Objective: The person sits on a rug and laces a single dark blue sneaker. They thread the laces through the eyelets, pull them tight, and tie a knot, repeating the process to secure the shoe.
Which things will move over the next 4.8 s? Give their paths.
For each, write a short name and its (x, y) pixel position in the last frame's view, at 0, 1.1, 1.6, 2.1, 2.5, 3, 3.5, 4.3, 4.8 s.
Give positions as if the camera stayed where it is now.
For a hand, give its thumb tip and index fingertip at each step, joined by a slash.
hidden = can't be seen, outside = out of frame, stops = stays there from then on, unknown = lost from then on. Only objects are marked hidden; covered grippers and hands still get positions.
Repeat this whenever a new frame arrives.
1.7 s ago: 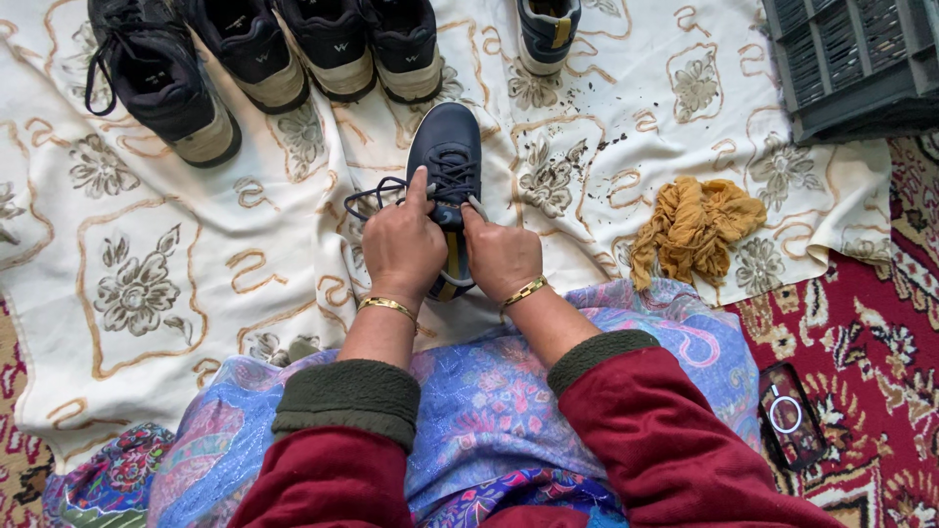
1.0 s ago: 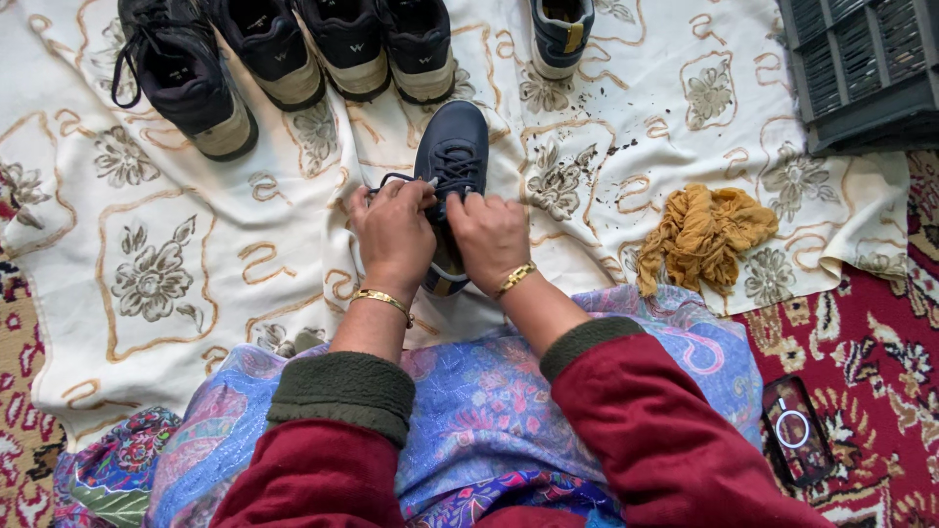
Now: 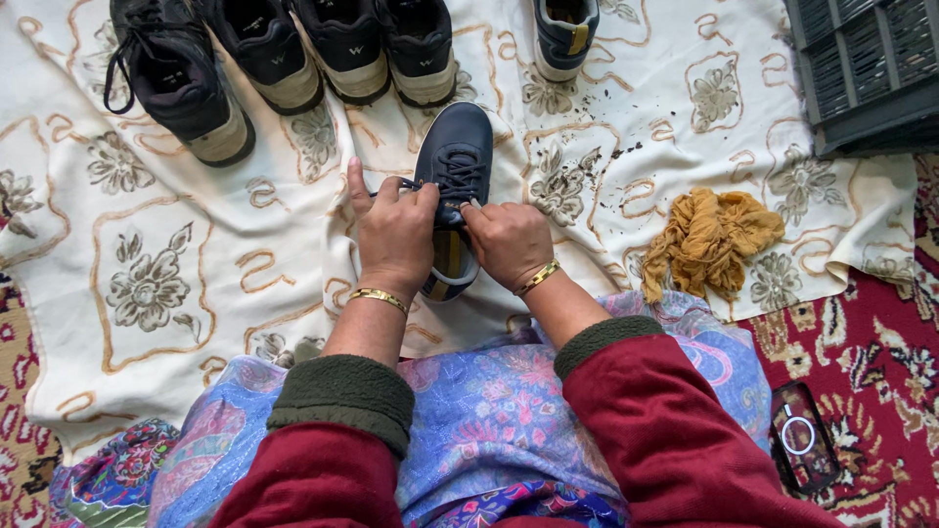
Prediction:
dark blue sneaker: (453, 197) (458, 194) (458, 191) (458, 185) (458, 185) (460, 188) (453, 187) (452, 186) (444, 219)
left hand: (422, 205)/(430, 196) (427, 204)/(422, 183) (445, 208)/(441, 191) (464, 204)/(430, 186) (461, 197)/(424, 182) (469, 194)/(423, 176) (439, 193)/(413, 182) (438, 191)/(417, 179) (422, 190)/(425, 197)
right hand: (467, 227)/(464, 210) (465, 224)/(464, 208) (469, 225)/(465, 210) (471, 219)/(475, 220) (465, 254)/(481, 204) (471, 259)/(471, 214) (460, 221)/(458, 209) (460, 208)/(460, 204) (473, 233)/(477, 230)

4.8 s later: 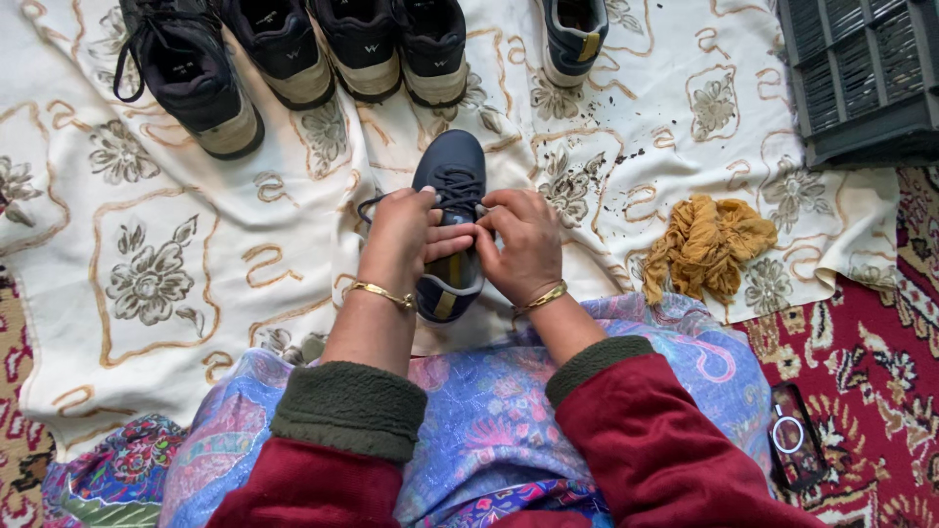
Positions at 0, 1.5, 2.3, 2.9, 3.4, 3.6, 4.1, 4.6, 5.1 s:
dark blue shoelace: (459, 197) (465, 218) (470, 224) (485, 224) (479, 225) (480, 225) (479, 225) (476, 218) (472, 218)
left hand: (430, 188)/(431, 196) (440, 250)/(424, 217) (446, 245)/(440, 210) (446, 245)/(432, 218) (445, 227)/(449, 219) (451, 224)/(431, 212) (462, 221)/(433, 217) (412, 209)/(392, 204) (407, 215)/(393, 220)
right hand: (481, 232)/(486, 229) (489, 258)/(510, 249) (505, 252)/(525, 246) (577, 217)/(572, 233) (542, 219)/(546, 223) (538, 221)/(541, 226) (526, 226)/(525, 229) (580, 212)/(576, 222) (569, 218)/(569, 213)

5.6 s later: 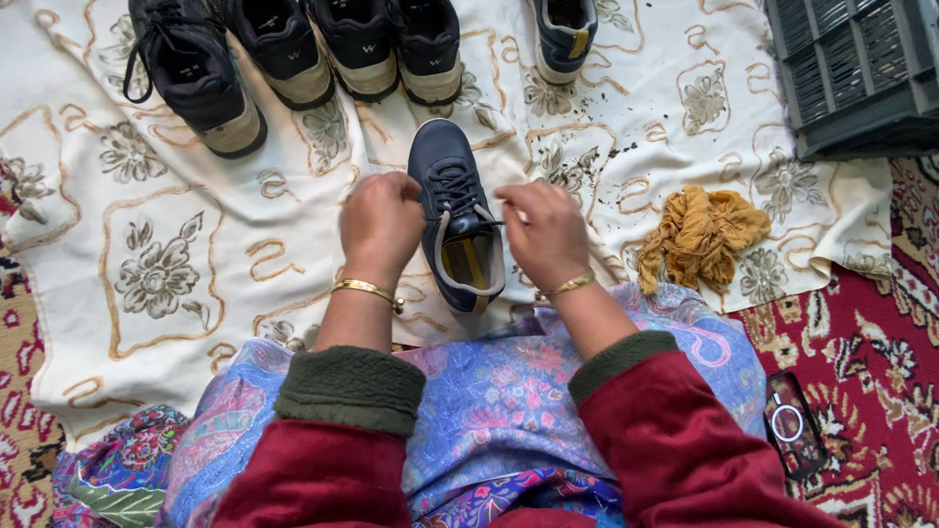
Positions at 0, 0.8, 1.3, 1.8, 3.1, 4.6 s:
dark blue shoelace: (459, 198) (473, 198) (489, 196) (453, 189) stops
left hand: (406, 199)/(418, 192) (453, 227)/(428, 203) (453, 226)/(431, 207) (453, 228)/(428, 209) (443, 218)/(436, 214) (466, 250)/(460, 246)
right hand: (504, 206)/(498, 193) (498, 189)/(503, 173) (555, 159)/(550, 164) (461, 217)/(463, 207) (474, 233)/(457, 209) (479, 207)/(483, 209)

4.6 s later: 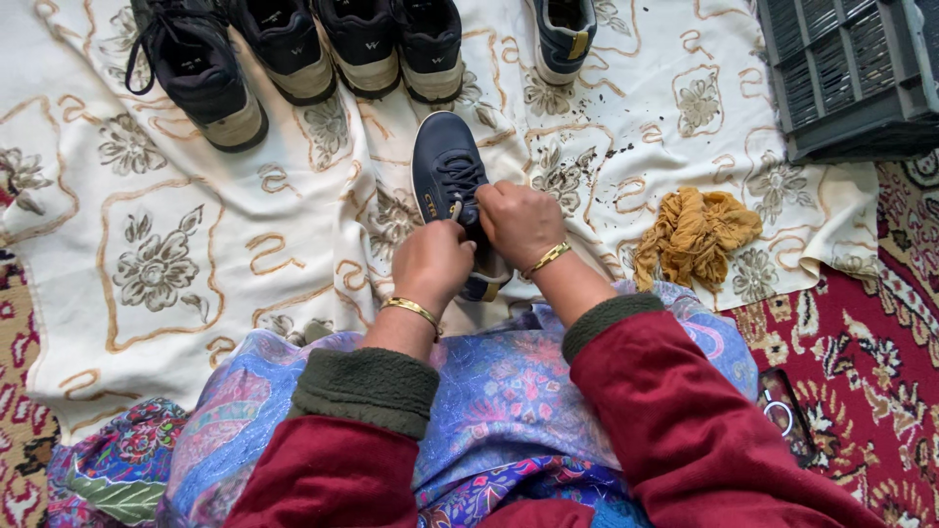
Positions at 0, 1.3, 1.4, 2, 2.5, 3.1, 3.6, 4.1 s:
dark blue sneaker: (458, 202) (457, 200) (456, 200) (452, 190) (454, 188) (450, 193) (452, 187) (462, 183)
left hand: (470, 245)/(464, 241) (466, 236)/(449, 217) (461, 236)/(449, 219) (465, 211)/(469, 209) (447, 203)/(457, 211) (445, 212)/(458, 211) (450, 216)/(449, 221) (478, 203)/(490, 208)
right hand: (484, 203)/(487, 205) (482, 201)/(484, 202) (479, 198)/(480, 200) (483, 205)/(481, 206) (483, 201)/(471, 193) (468, 210)/(462, 213) (471, 214)/(476, 200) (485, 205)/(479, 200)

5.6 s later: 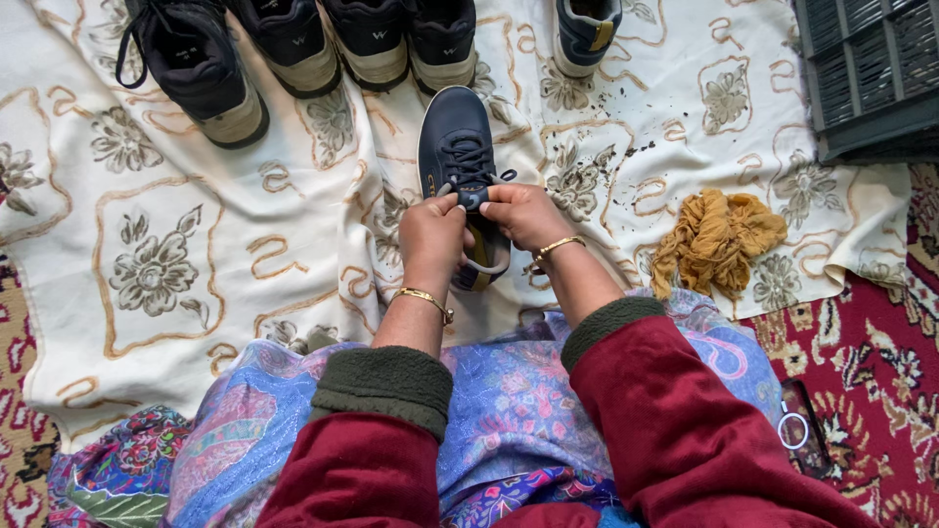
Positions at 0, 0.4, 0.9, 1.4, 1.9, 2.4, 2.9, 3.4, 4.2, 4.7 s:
dark blue sneaker: (464, 185) (464, 183) (464, 185) (471, 198) (485, 228) (493, 246) (494, 239) (481, 217) (478, 208) (477, 208)
dark blue shoelace: (471, 164) (471, 163) (468, 164) (450, 195) (423, 228) (483, 215) (486, 208) (475, 197) stops
left hand: (458, 209)/(465, 195) (463, 208)/(457, 201) (456, 198)/(448, 204) (325, 138)/(340, 147) (113, 179)/(137, 188) (455, 188)/(460, 191) (474, 212)/(477, 202) (482, 245)/(462, 222) (468, 232)/(462, 223) (469, 224)/(459, 225)
right hand: (483, 207)/(474, 207) (482, 205)/(474, 195) (483, 201)/(487, 186) (496, 232)/(544, 176) (529, 241)/(547, 204) (530, 235)/(545, 204) (530, 226)/(521, 215) (496, 228)/(497, 219) (484, 230)/(489, 232) (479, 226)/(480, 222)

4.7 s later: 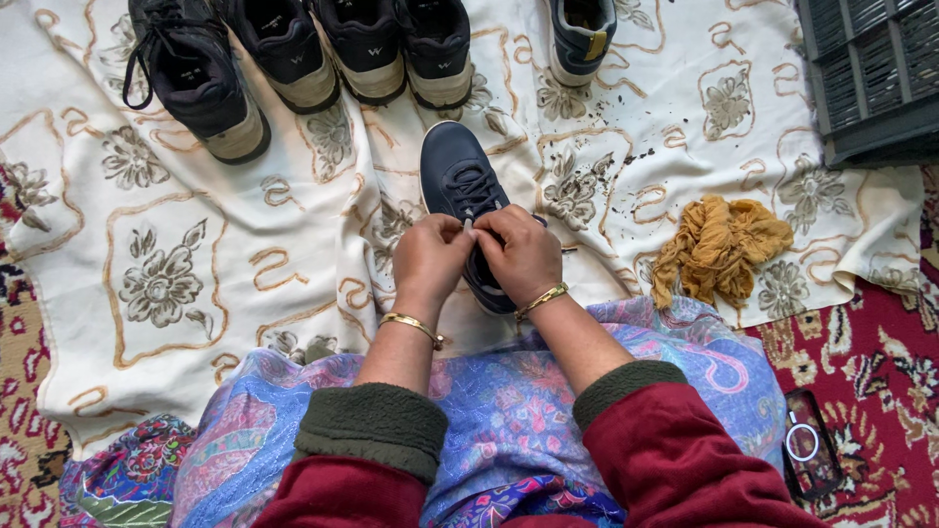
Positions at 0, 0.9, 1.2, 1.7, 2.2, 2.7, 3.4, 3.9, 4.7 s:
dark blue shoelace: (471, 199) (423, 213) (409, 227) (489, 214) (489, 221) (464, 188) (457, 201) stops
left hand: (468, 229)/(459, 230) (202, 148)/(221, 153) (194, 147)/(206, 148) (464, 189)/(462, 181) (500, 220)/(506, 220) (452, 192)/(462, 180) (487, 231)/(483, 232) (494, 227)/(490, 227) (494, 222)/(491, 225)
right hand: (477, 231)/(478, 227) (521, 245)/(548, 206) (526, 246)/(543, 217) (533, 225)/(542, 217) (463, 286)/(446, 279) (520, 227)/(515, 204) (508, 233)/(503, 213) (511, 218)/(508, 210) (512, 219)/(509, 210)

